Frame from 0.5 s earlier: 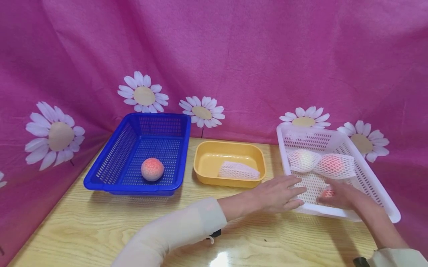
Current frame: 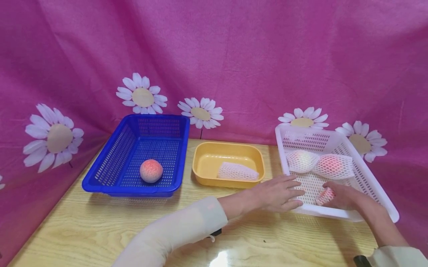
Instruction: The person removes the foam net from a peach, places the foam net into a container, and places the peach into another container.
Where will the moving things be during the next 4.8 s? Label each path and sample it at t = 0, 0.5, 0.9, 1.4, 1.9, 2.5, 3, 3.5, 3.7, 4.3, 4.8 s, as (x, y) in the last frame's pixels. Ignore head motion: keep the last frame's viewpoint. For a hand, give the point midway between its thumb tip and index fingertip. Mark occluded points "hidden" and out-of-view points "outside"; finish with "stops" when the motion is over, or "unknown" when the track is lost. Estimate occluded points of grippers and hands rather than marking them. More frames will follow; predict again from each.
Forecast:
pink peach: (328, 195) (327, 195) (328, 190) (325, 177) (320, 173) (314, 168) (305, 165) (295, 164) (291, 165) (276, 164) (264, 166)
white foam net: (327, 196) (326, 196) (328, 190) (327, 178) (322, 174) (317, 169) (308, 166) (299, 167) (294, 166) (280, 165) (268, 167)
left hand: (301, 195) (301, 196) (302, 196) (301, 195) (302, 195) (296, 188) (287, 179) (275, 168) (272, 165) (263, 161) (252, 162)
right hand: (319, 193) (320, 194) (321, 189) (315, 177) (311, 171) (307, 167) (298, 163) (289, 164) (285, 163) (271, 162) (260, 164)

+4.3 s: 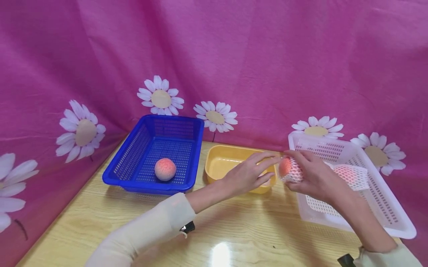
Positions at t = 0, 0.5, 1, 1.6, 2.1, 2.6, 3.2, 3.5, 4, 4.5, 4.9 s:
pink peach: (290, 169) (278, 170) (265, 173) (257, 181) (251, 191) (246, 198) (241, 205) (239, 207) (239, 205) stops
white foam net: (294, 171) (282, 172) (269, 175) (259, 181) (253, 191) (248, 199) (243, 205) (241, 207) (240, 206) stops
left hand: (277, 166) (266, 166) (257, 169) (250, 176) (246, 185) (242, 193) (237, 198) (235, 200) stops
right hand: (284, 167) (273, 168) (260, 170) (252, 176) (247, 186) (243, 194) (236, 200) (235, 202) (233, 202) (234, 198) (237, 199)

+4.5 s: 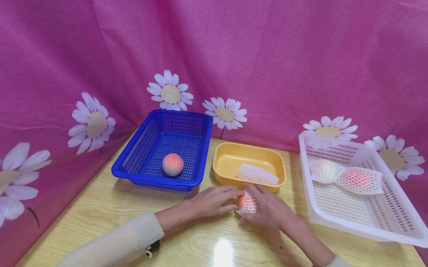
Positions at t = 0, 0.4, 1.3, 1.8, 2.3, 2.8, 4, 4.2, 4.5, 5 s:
left hand: (242, 197) (240, 196) (228, 196) (222, 201) (218, 205) (218, 202) (238, 197) (240, 197) (243, 197) (244, 189)
right hand: (242, 197) (245, 198) (267, 201) (270, 207) (272, 214) (278, 216) (257, 202) (253, 200) (248, 199) (250, 197)

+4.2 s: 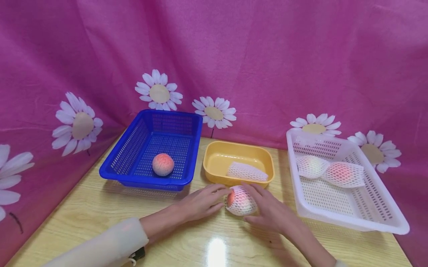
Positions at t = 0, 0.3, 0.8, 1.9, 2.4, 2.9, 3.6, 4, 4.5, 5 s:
pink peach: (241, 200) (239, 201) (241, 198) (253, 171) (252, 167) (248, 168) (238, 167) (230, 161) (221, 155) (212, 153)
white foam net: (242, 201) (241, 202) (242, 199) (255, 171) (255, 168) (252, 168) (245, 168) (245, 165) (243, 158) (235, 155)
left hand: (231, 194) (233, 194) (234, 186) (240, 167) (244, 165) (246, 165) (239, 166) (235, 162) (225, 156) (218, 153)
right hand: (244, 197) (238, 196) (240, 194) (252, 169) (251, 165) (249, 165) (241, 167) (248, 161) (251, 156) (242, 155)

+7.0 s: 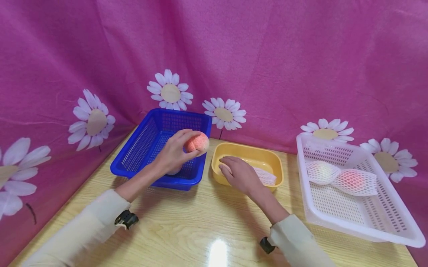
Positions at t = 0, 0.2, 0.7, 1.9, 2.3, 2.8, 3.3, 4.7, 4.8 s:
pink peach: (197, 144) (195, 144) hidden (168, 144) (161, 146) (160, 148) (159, 153) stops
right hand: (222, 162) (214, 163) (199, 170) (192, 176) stops

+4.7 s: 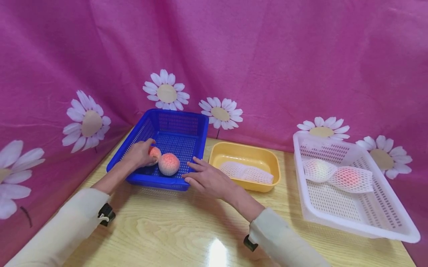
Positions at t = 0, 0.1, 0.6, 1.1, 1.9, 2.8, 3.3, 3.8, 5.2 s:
left hand: (161, 150) (160, 149) (165, 143) (176, 141) (201, 147) (218, 158) (228, 161) (243, 168) (279, 182)
right hand: (189, 176) (189, 176) (188, 175) (192, 171) (215, 167) (237, 171) (250, 170) (262, 170) (294, 170)

